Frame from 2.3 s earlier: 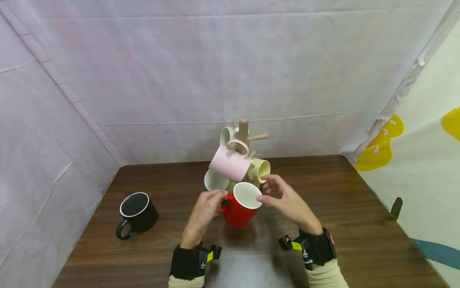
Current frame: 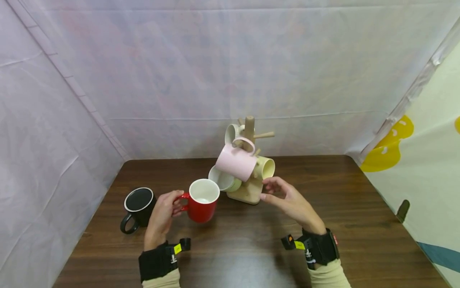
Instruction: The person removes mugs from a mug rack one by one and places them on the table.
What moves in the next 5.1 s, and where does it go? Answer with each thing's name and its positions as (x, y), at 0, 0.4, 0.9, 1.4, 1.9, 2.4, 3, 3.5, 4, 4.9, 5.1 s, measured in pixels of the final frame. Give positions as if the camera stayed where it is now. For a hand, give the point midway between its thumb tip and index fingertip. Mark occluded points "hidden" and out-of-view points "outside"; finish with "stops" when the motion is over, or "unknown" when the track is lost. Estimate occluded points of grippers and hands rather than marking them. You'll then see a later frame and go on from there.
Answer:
red mug with white interior: (202, 201) (197, 202) (191, 203) (191, 204) (191, 206) (191, 206) (190, 207) (189, 207) (188, 208) stops
left hand: (178, 198) (173, 200) (167, 201) (167, 203) (169, 203) (170, 203) (168, 204) (167, 206) (167, 208) (165, 211) (165, 211)

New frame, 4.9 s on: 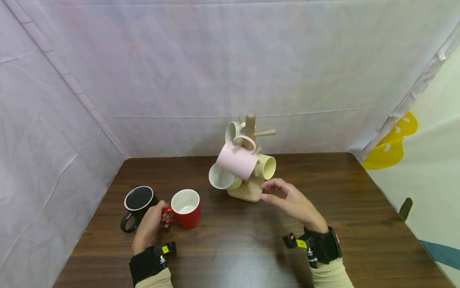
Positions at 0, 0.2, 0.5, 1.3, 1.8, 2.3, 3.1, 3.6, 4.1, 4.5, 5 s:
left hand: (165, 210) (165, 210) (165, 210) (169, 207) (169, 206) (168, 204) (164, 197) (164, 193) (173, 187) (192, 184) (207, 178)

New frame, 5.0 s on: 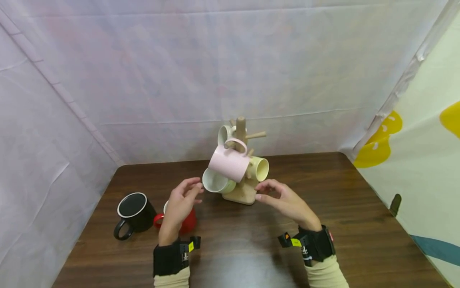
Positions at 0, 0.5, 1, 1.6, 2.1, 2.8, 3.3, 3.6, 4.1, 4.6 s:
pink mug: (229, 163) (229, 163) (229, 163) (230, 163) (230, 163) (229, 163) (228, 164) (226, 164) (222, 166) (220, 168)
left hand: (200, 182) (204, 174) (211, 166) (220, 161) (221, 157) (221, 156) (219, 157) (218, 158) (214, 159) (211, 160)

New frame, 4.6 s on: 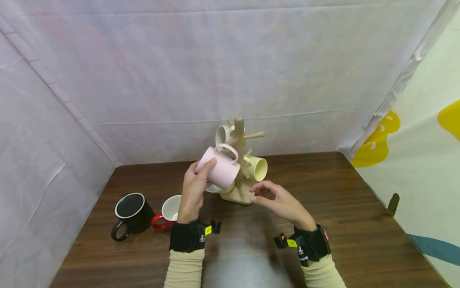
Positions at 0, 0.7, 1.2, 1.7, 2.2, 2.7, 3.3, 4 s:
pink mug: (218, 168) (213, 172) (209, 176) (208, 179) (210, 183) (211, 186) (212, 192) (218, 195)
left hand: (209, 160) (203, 163) (199, 167) (199, 170) (201, 173) (204, 176) (209, 182) (216, 185)
right hand: (249, 196) (248, 196) (247, 196) (246, 197) (245, 197) (243, 196) (241, 194) (240, 190)

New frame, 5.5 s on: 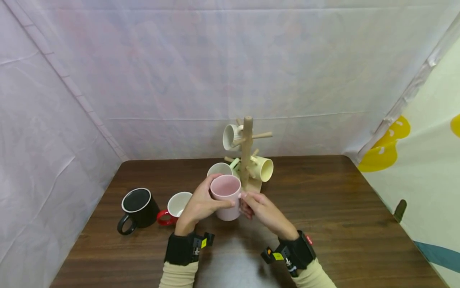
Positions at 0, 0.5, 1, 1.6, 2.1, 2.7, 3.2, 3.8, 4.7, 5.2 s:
pink mug: (226, 198) (225, 197) (223, 200) (218, 206) (217, 208) (215, 210) (213, 212) (214, 212) (216, 213) (218, 215)
left hand: (228, 188) (226, 188) (221, 184) (218, 181) (215, 178) stops
right hand: (242, 202) (241, 202) (240, 202) (234, 207) (232, 209) (230, 212) (228, 214) (228, 214) (232, 215) (233, 219)

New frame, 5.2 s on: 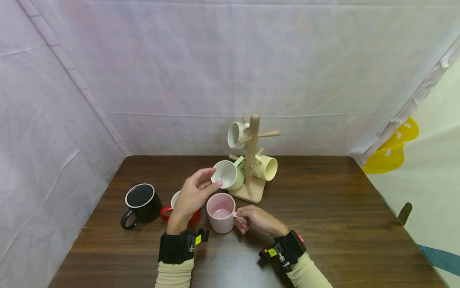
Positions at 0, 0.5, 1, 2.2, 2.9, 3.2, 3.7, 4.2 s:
left hand: (217, 176) (217, 176) (219, 176) (225, 165) (230, 162) (230, 163) (232, 167) (232, 167)
right hand: (236, 218) (235, 219) (235, 219) (251, 204) (251, 206) stops

